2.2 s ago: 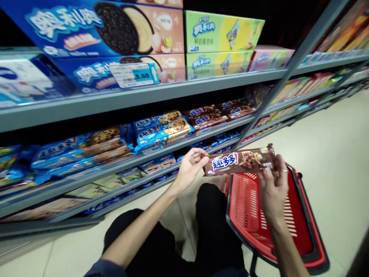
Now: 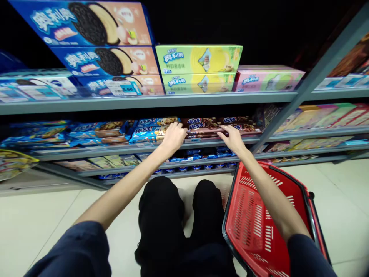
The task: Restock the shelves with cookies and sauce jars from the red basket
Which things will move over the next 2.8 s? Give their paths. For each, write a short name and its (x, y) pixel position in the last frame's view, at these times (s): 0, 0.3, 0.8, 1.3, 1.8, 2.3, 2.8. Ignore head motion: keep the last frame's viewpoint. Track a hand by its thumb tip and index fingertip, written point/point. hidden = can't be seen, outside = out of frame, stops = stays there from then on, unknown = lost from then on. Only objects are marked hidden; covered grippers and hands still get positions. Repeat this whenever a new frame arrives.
left hand: (187, 132)/(186, 132) (187, 135)/(186, 132) (184, 144)/(184, 141) (185, 142)/(184, 139) (185, 140)/(184, 140) (179, 154)/(180, 154) (167, 206)/(177, 193)
right hand: (219, 131)/(220, 124) (220, 134)/(219, 125) (205, 144)/(204, 141) (200, 140)/(200, 140) (200, 140)/(200, 140) (212, 156)/(213, 152) (247, 262)/(249, 253)

